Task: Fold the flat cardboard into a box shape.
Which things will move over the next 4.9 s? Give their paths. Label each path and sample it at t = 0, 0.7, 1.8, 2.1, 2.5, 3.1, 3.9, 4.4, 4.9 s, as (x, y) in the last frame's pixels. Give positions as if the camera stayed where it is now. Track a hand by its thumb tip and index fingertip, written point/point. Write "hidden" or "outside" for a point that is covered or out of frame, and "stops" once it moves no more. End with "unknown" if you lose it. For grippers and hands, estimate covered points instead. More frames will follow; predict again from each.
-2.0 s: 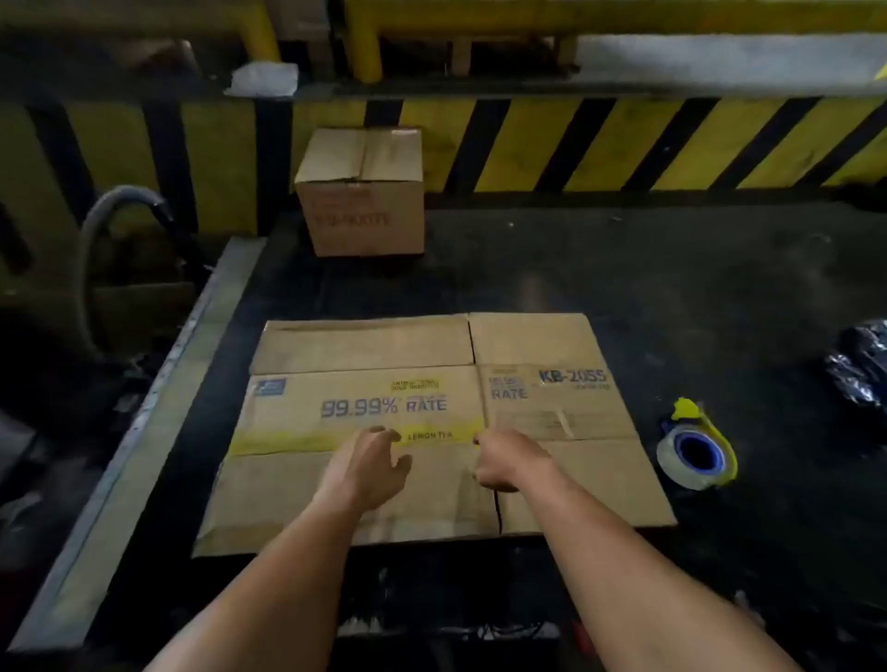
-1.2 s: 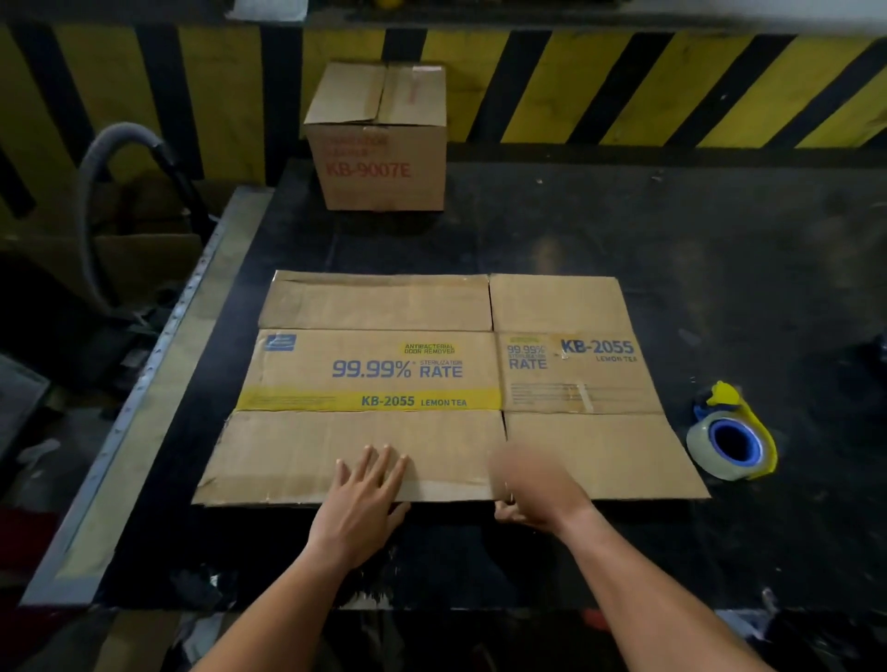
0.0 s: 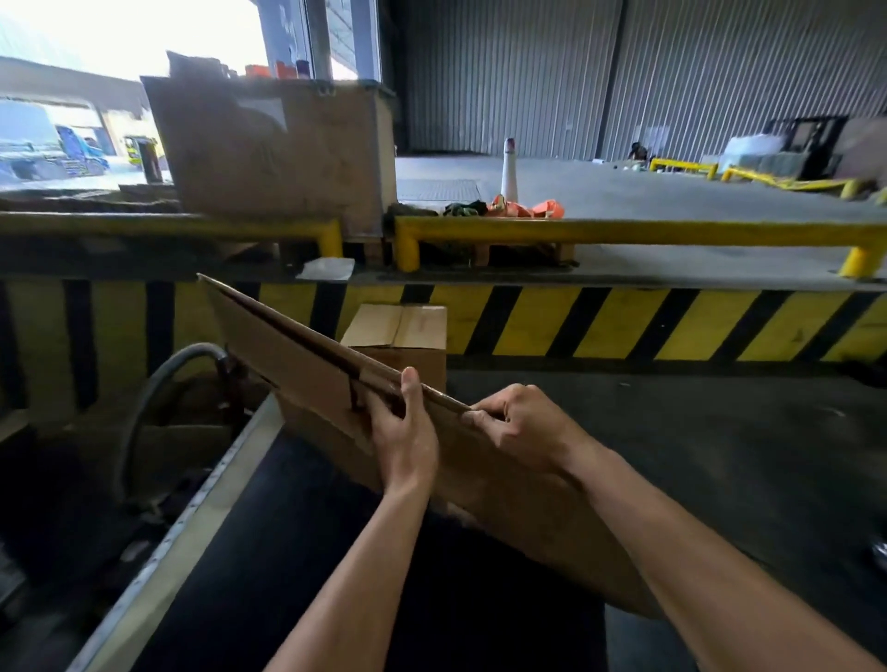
large brown KB-2055 cardboard box: (450, 450) (454, 435) (448, 465) (446, 477) (442, 503) (431, 501) (421, 533) (412, 546) (418, 544)
left hand: (409, 371)/(363, 369) (418, 387)/(340, 358) (394, 439)/(388, 396) (347, 404)/(351, 381) (350, 440)/(370, 419) (345, 494)/(337, 435) (305, 480)/(335, 431) (317, 494)/(338, 442) (300, 486)/(311, 430)
right hand: (467, 412)/(457, 423) (476, 360)/(467, 362) (496, 371)/(479, 350) (545, 391)/(535, 366) (539, 444)/(528, 403) (524, 437)/(519, 377) (540, 484)/(530, 430) (532, 487)/(524, 437) (528, 488)/(521, 441)

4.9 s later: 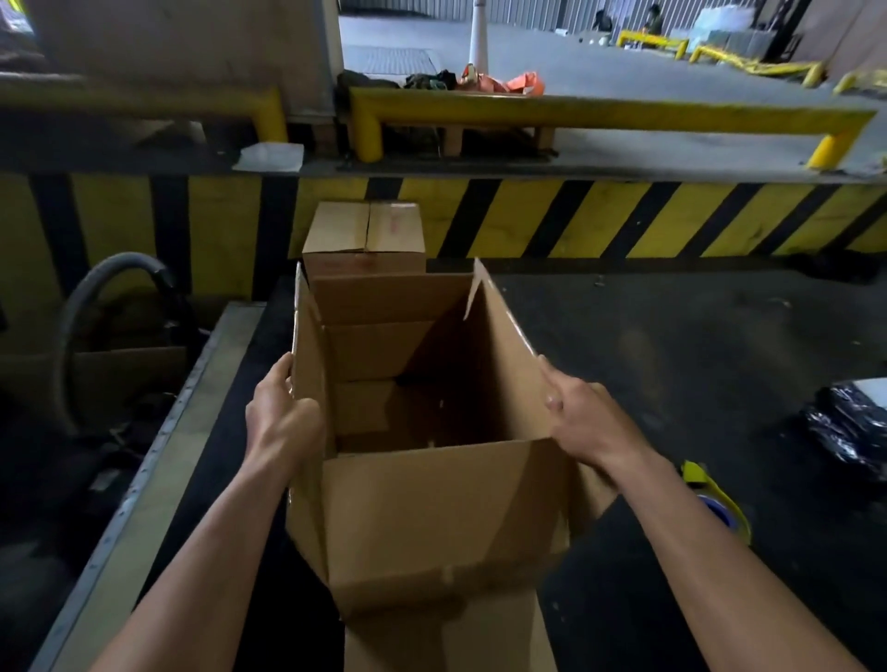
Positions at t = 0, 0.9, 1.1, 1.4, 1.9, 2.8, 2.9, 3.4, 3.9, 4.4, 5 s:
large brown KB-2055 cardboard box: (437, 457) (417, 466) (417, 465) (414, 471) (416, 461) (412, 436) (414, 439) (403, 445) (412, 432) (419, 456) (423, 450)
left hand: (304, 413)/(305, 351) (290, 433)/(284, 357) (294, 432)/(287, 356) (289, 428)/(280, 355) (314, 408)/(294, 352) (310, 398)/(300, 326) (311, 398)/(303, 327) (314, 398)/(303, 325) (320, 392)/(303, 341) (352, 386)/(345, 348) (409, 429)/(384, 382)
right hand: (554, 396)/(542, 349) (538, 403)/(527, 350) (488, 432)/(479, 379) (437, 489)/(454, 437) (426, 476)/(448, 436) (395, 306)/(401, 320) (396, 321)/(399, 333) (393, 372)/(395, 345) (466, 346)/(455, 307) (444, 461)/(455, 423) (415, 496)/(474, 453)

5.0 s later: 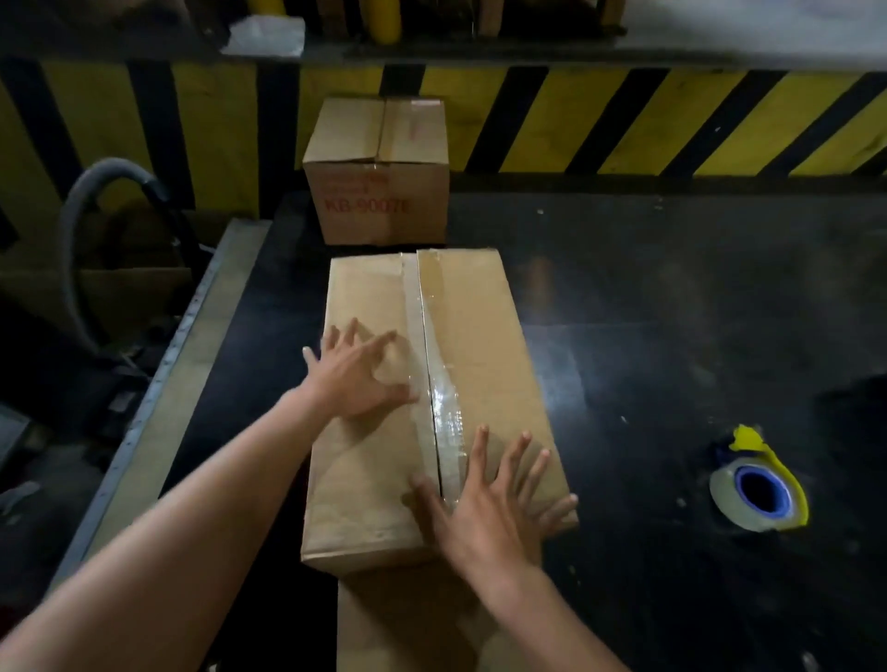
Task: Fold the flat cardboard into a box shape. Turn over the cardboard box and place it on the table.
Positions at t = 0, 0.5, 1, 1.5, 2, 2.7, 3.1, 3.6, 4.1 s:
large brown KB-2055 cardboard box: (432, 409) (445, 410) (436, 414) (410, 397) (453, 422) (450, 430) (440, 421) stops
yellow and blue tape dispenser: (759, 485) (759, 485) (759, 485) (759, 485) (759, 485) (759, 485) (758, 476) (712, 488) (620, 386)
left hand: (417, 384)/(391, 325) (398, 297)/(363, 249) (355, 318)/(312, 289) (288, 375)/(213, 345) (347, 442)/(281, 409) (488, 433)/(465, 378) (622, 431)/(598, 383) (603, 418)/(581, 375) (502, 401)/(485, 370)
right hand: (418, 471)/(492, 419) (419, 479)/(539, 448) (449, 494)/(594, 466) (523, 405)/(558, 355) (585, 396)/(608, 353) (590, 395)/(615, 357) (743, 466)/(766, 439) (758, 500)/(795, 503) (687, 390)/(662, 344)

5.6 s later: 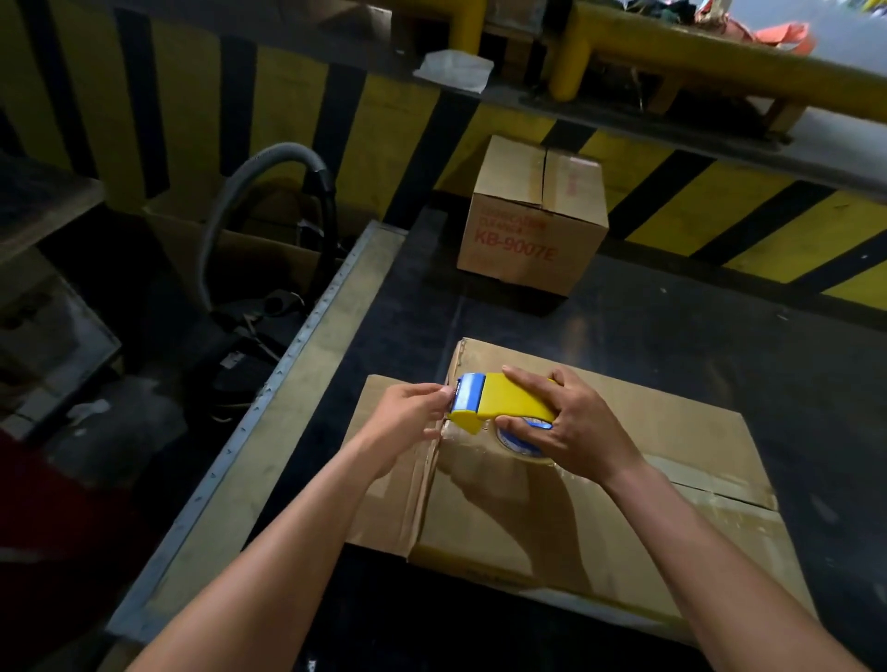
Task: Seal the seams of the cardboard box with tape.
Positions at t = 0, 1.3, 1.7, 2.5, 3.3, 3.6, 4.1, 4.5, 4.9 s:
yellow and blue tape dispenser: (506, 409) (563, 418) (568, 421) (569, 425) (575, 430) (569, 427) (566, 430) (570, 432) (574, 431)
left hand: (452, 384)/(462, 392) (435, 398)/(444, 394) (433, 403)/(441, 400) (435, 406)/(441, 407) (431, 412)/(439, 415) (442, 415)/(440, 414) (450, 412)/(432, 413) (453, 426)/(456, 396) (479, 443)/(455, 404)
right hand: (504, 419)/(511, 359) (546, 427)/(528, 370) (554, 436)/(533, 376) (552, 443)/(529, 383) (560, 444)/(527, 386) (549, 440)/(525, 387) stops

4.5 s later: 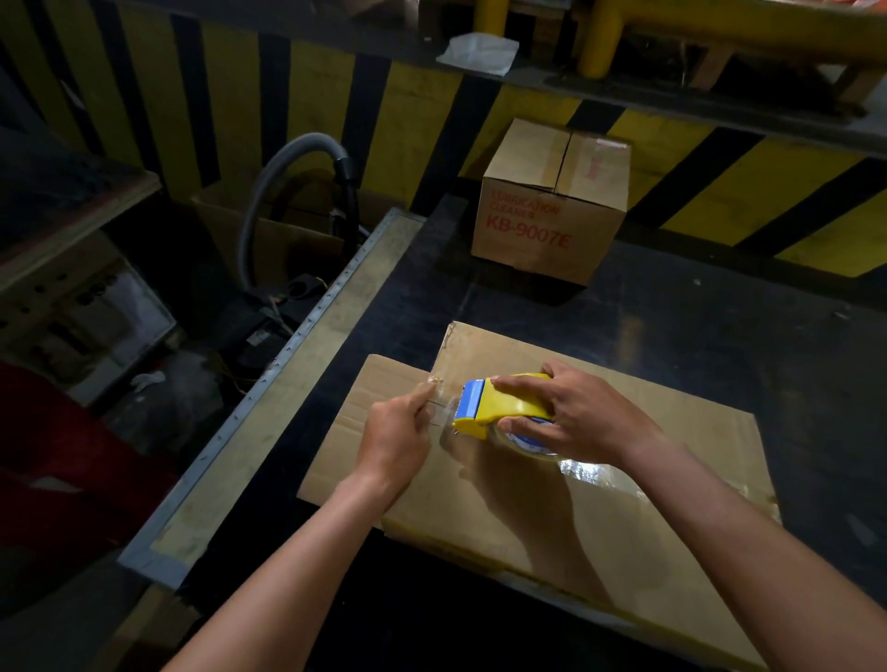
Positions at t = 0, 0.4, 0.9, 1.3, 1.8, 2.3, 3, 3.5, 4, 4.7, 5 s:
yellow and blue tape dispenser: (509, 409) (511, 408) (549, 430) (551, 432) (553, 428) (625, 457) (642, 463) (706, 480) (761, 507) stops
left hand: (424, 403)/(431, 375) (447, 421)/(430, 382) (447, 424)/(433, 385) (463, 444)/(470, 400) (484, 450)/(481, 398) (490, 453)/(487, 396) (561, 481)/(542, 430) (559, 482)/(548, 423) (589, 494)/(573, 431) (667, 527)/(651, 461) (674, 522)/(661, 460)
right hand: (505, 419)/(496, 368) (506, 418)/(494, 366) (549, 446)/(532, 386) (543, 448)/(530, 389) (545, 441)/(530, 382) (608, 467)/(589, 410) (644, 476)/(616, 425) (713, 496)/(674, 441) (758, 518)/(716, 464) (758, 515)/(719, 457) (772, 520)/(724, 463)

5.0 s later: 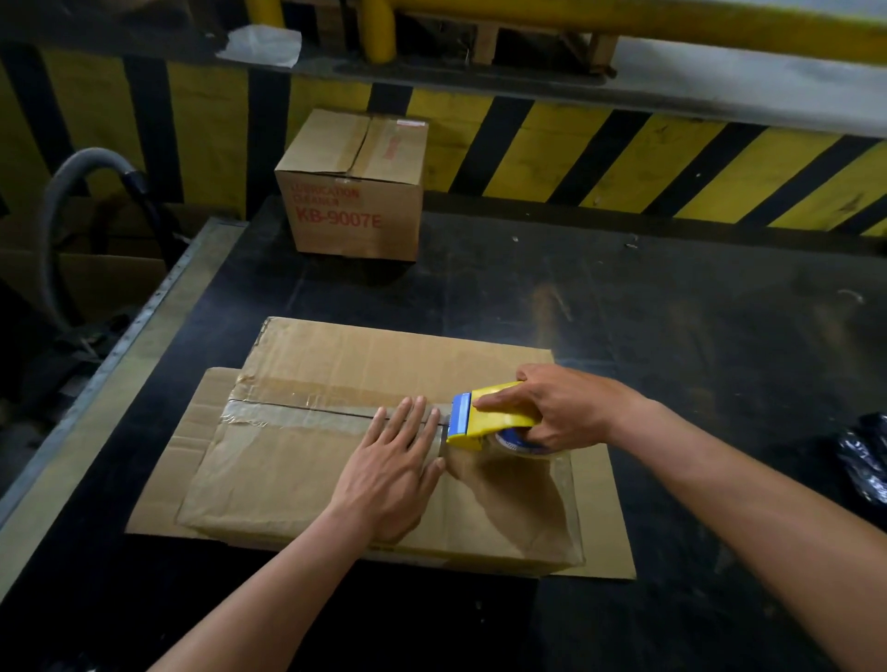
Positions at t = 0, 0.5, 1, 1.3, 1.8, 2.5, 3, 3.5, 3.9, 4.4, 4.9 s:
yellow and blue tape dispenser: (499, 418) (557, 421) (563, 426) (590, 427) (631, 436) (637, 441) (640, 441) (652, 445) (660, 446) (660, 452) (651, 451)
left hand: (443, 454)/(436, 403) (443, 453)/(435, 401) (500, 460)/(485, 409) (499, 458)/(486, 407) (503, 460)/(491, 410) (574, 483)/(557, 431) (575, 476)/(564, 421) stops
right hand: (506, 428)/(468, 391) (561, 436)/(527, 401) (560, 442)/(529, 403) (595, 448)/(559, 407) (633, 453)/(599, 414) (638, 455)/(604, 417) (644, 460)/(611, 420) (660, 465)/(625, 422) (667, 468)/(633, 425) (669, 469)/(629, 435) (646, 447)/(602, 425)

